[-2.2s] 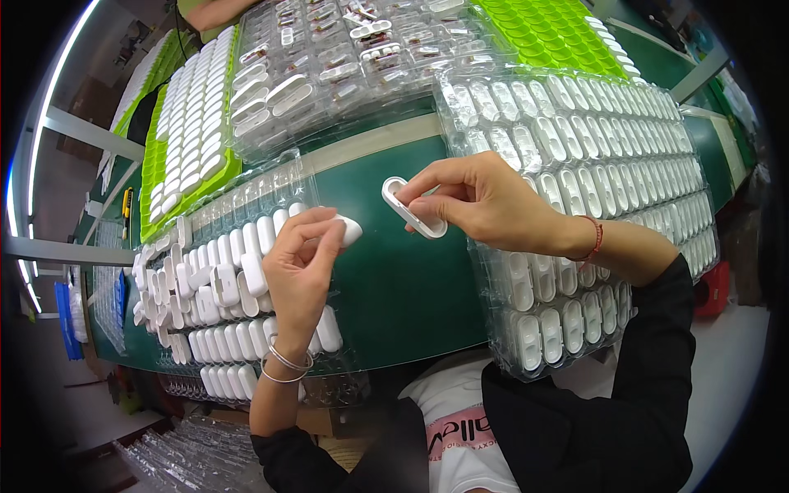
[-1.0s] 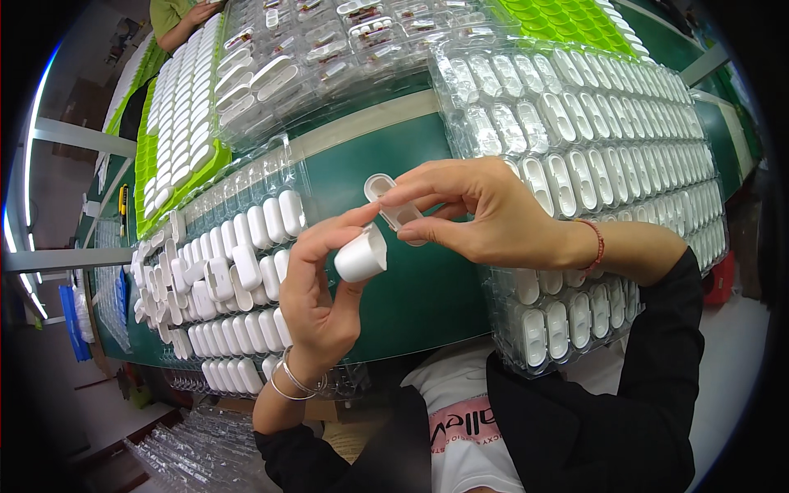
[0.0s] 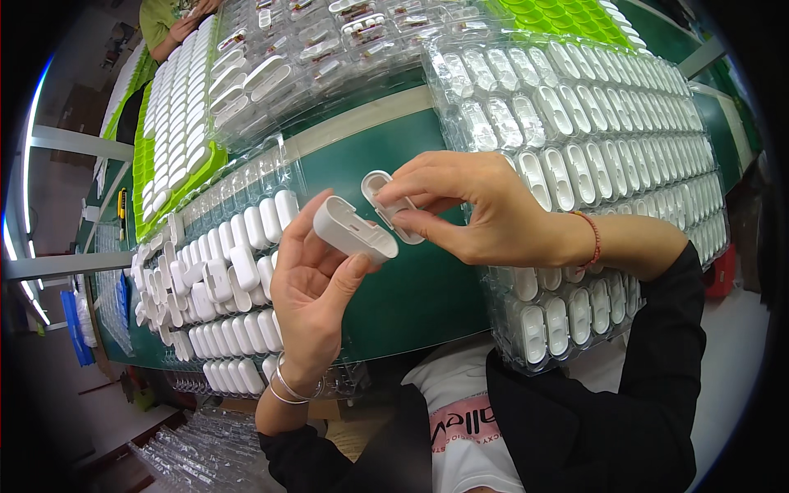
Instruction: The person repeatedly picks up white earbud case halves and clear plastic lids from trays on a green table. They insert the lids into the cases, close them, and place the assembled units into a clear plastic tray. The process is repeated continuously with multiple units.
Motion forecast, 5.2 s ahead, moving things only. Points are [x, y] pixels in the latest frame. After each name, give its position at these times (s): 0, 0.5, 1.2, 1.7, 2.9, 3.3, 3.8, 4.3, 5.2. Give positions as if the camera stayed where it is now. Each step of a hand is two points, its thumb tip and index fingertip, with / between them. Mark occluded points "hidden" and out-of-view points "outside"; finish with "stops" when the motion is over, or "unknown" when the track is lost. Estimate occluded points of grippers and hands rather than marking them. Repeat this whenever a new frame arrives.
white earbud case body: [354, 230] [353, 236] [362, 247] [363, 243] [384, 237] [388, 263] [282, 196] [264, 59] [268, 62]
white earbud case lid: [392, 206] [392, 205] [393, 207] [395, 209] [391, 202] [391, 226] [269, 165] [255, 52] [263, 53]
left hand: [364, 254]/[332, 198] [357, 256]/[328, 208] [364, 271]/[336, 218] [362, 264]/[342, 214] [384, 254]/[364, 219] [386, 286]/[364, 250] [299, 247]/[272, 209] [277, 317]/[260, 299] [166, 223]/[156, 218]
right hand: [406, 225]/[382, 201] [409, 232]/[381, 202] [411, 235]/[381, 206] [413, 234]/[382, 208] [414, 221]/[393, 211] [420, 235]/[403, 233] [320, 200]/[296, 188] [283, 46]/[279, 51] [553, 51]/[565, 54]

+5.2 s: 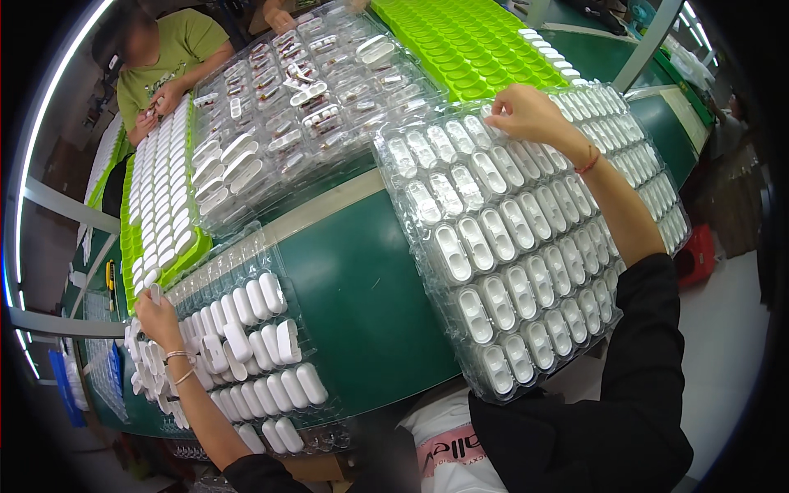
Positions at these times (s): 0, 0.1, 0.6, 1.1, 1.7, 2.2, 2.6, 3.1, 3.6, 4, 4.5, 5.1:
white earbud case body: [155, 295] [167, 280] [323, 308] [340, 326] [346, 328] [336, 323] [337, 314] [349, 310] [338, 315] [252, 156] [235, 128] [240, 147]
white earbud case lid: [494, 122] [499, 124] [364, 239] [348, 283] [354, 285] [352, 282] [350, 283] [350, 283] [329, 285] [245, 138] [229, 116] hidden
left hand: [159, 297]/[149, 291] [173, 281]/[162, 271] [325, 321]/[305, 284] [349, 341]/[316, 304] [350, 343]/[323, 307] [339, 336]/[314, 299] [334, 327]/[311, 293] [351, 324]/[326, 292] [336, 330]/[315, 302] [286, 340]/[258, 308] [260, 389]/[246, 374] [178, 351]/[171, 345]
right hand: [489, 113]/[502, 111] [494, 114]/[504, 112] [370, 242]/[351, 235] [365, 302]/[341, 280] [374, 303]/[346, 287] [370, 300]/[344, 282] [368, 298]/[346, 283] [376, 298]/[360, 293] [370, 299]/[349, 287] [277, 150]/[266, 146] [248, 117]/[239, 120] [236, 150]/[230, 148]

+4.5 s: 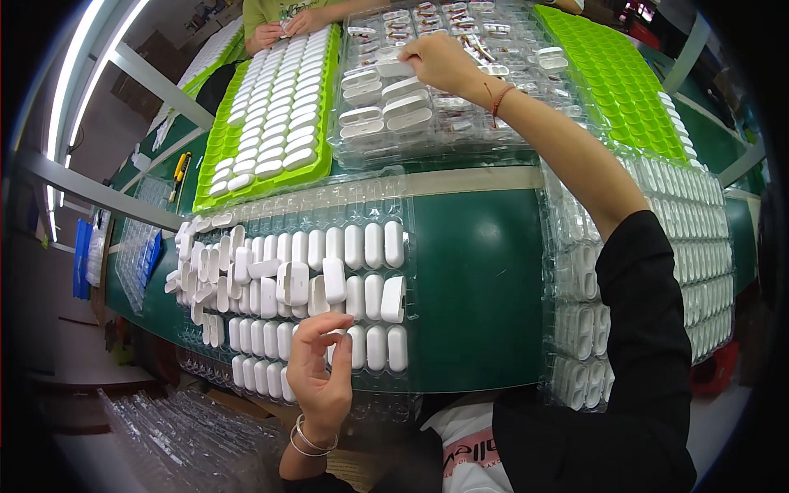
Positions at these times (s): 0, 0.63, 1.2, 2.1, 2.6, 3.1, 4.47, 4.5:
white earbud case body: [394, 69] [402, 88] stops
white earbud case body: hidden [242, 266] [295, 202] [495, 267] [484, 276] [478, 275] [481, 301] [480, 302]
white earbud case lid: hidden hidden [668, 170] [512, 253] [505, 265] [513, 247] [489, 268] [488, 268]
left hand: [346, 340]/[340, 319] [249, 268]/[243, 259] [304, 211]/[297, 190] [499, 272]/[495, 237] [490, 277]/[482, 243] [484, 276]/[471, 243] [486, 314]/[465, 284] [485, 316]/[464, 286]
right hand: [413, 64]/[402, 63] [406, 89]/[397, 85] [662, 151]/[660, 151] [518, 249]/[506, 243] [517, 274]/[493, 259] [518, 258]/[504, 238] [512, 292]/[504, 284] [512, 292]/[501, 286]

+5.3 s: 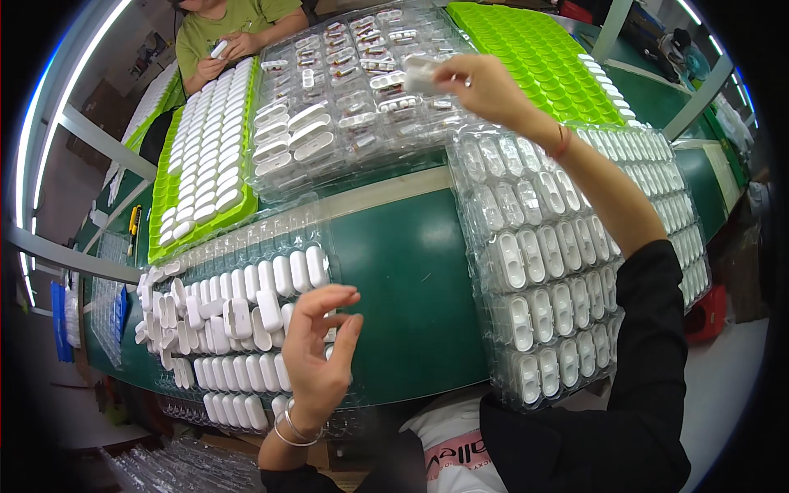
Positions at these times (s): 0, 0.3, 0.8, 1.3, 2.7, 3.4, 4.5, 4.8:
white earbud case body: [423, 81] [451, 54] [457, 59] stops
white earbud case lid: [423, 65] [450, 43] [454, 52] stops
white earbud case body: hidden hidden [166, 314] [172, 277] [403, 284] [423, 301] [426, 268] [433, 272]
white earbud case lid: hidden hidden hidden [588, 142] [447, 205] [444, 247] [445, 245] [440, 242]
left hand: [355, 321]/[344, 295] [327, 353]/[318, 340] [171, 312]/[165, 307] [181, 275]/[176, 277] [398, 297]/[396, 280] [426, 314]/[418, 281] [413, 288]/[398, 248] [423, 293]/[403, 257]
right hand: [444, 83]/[437, 78] [470, 52]/[463, 51] [495, 102]/[491, 98] [581, 132]/[577, 129] [450, 232]/[442, 201] [445, 280]/[423, 238] [448, 267]/[430, 241] [448, 274]/[431, 253]

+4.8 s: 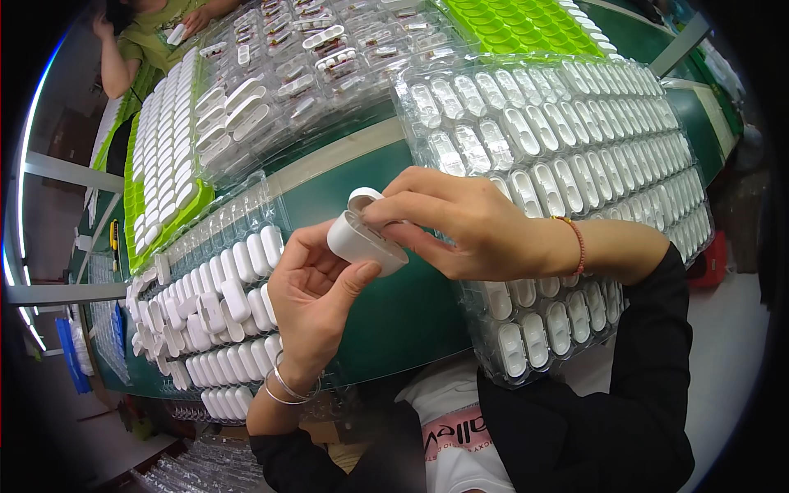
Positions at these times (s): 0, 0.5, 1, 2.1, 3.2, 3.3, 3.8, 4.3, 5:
white earbud case body: [366, 244] [381, 254] [355, 205] [412, 13] stops
white earbud case lid: [371, 206] [378, 215] [367, 171] [410, 7] [410, 7] [410, 7] [410, 7] [410, 7] hidden
white earbud case body: [272, 245] [272, 245] [272, 245] [273, 243] [351, 240] [364, 241] [380, 239] [378, 252] [412, 14]
white earbud case lid: hidden hidden hidden [513, 85] [400, 193] [392, 208] [397, 213] [383, 221] [412, 3]
left hand: [372, 266]/[346, 225] [379, 272]/[361, 239] [357, 221]/[358, 193] [270, 248]/[257, 221] [349, 257]/[339, 225] [358, 255]/[352, 226] [378, 252]/[367, 224] [373, 267]/[359, 244] [290, 270]/[279, 246]
right hand: [401, 238]/[374, 219] [406, 227]/[394, 228] [396, 226]/[376, 208] [509, 78]/[520, 79] [415, 197]/[403, 189] [409, 215]/[396, 202] [416, 228]/[405, 222] [408, 229]/[391, 217] [435, 15]/[431, 14]

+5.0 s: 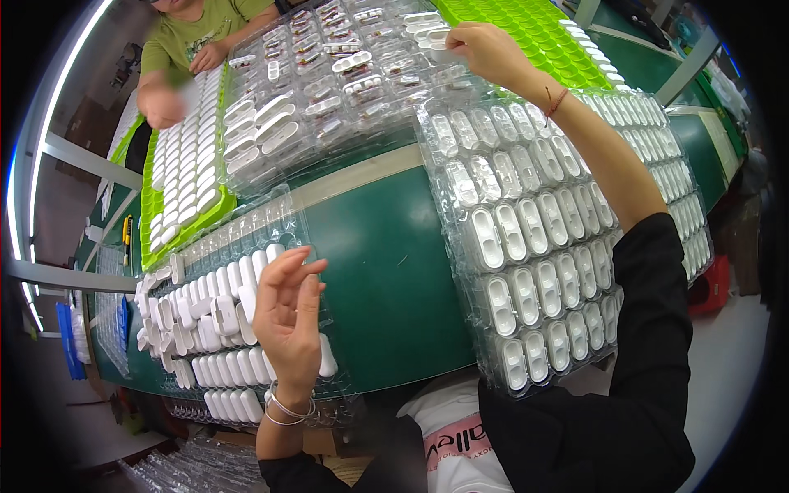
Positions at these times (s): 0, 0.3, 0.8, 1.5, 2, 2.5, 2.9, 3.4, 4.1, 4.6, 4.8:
white earbud case body: [436, 46] [443, 55] [451, 65] stops
white earbud case lid: [438, 36] [441, 47] [449, 59] stops
white earbud case body: [275, 256] [275, 256] [273, 253] [373, 277] [381, 286] [385, 289] [379, 275] [392, 268] [392, 281] [376, 246] [379, 249]
white earbud case lid: hidden hidden [547, 159] [402, 249] [402, 249] [404, 247] [404, 239] [402, 237] [393, 247] [376, 211] [386, 214]
left hand: [313, 279]/[303, 255] [268, 267]/[256, 261] [274, 264]/[257, 244] [369, 286]/[362, 253] [387, 304]/[363, 271] [388, 309]/[366, 270] [374, 293]/[359, 259] [388, 284]/[372, 252] [384, 296]/[365, 268] [369, 265]/[356, 235] [367, 269]/[340, 226]
right hand: [457, 47]/[453, 46] [454, 51]/[460, 52] [538, 144]/[553, 142] [411, 259]/[394, 244] [414, 270]/[398, 245] [418, 266]/[400, 246] [413, 254]/[402, 236] [421, 258]/[409, 247] [422, 256]/[402, 253] [401, 258]/[388, 242] [406, 266]/[395, 251]

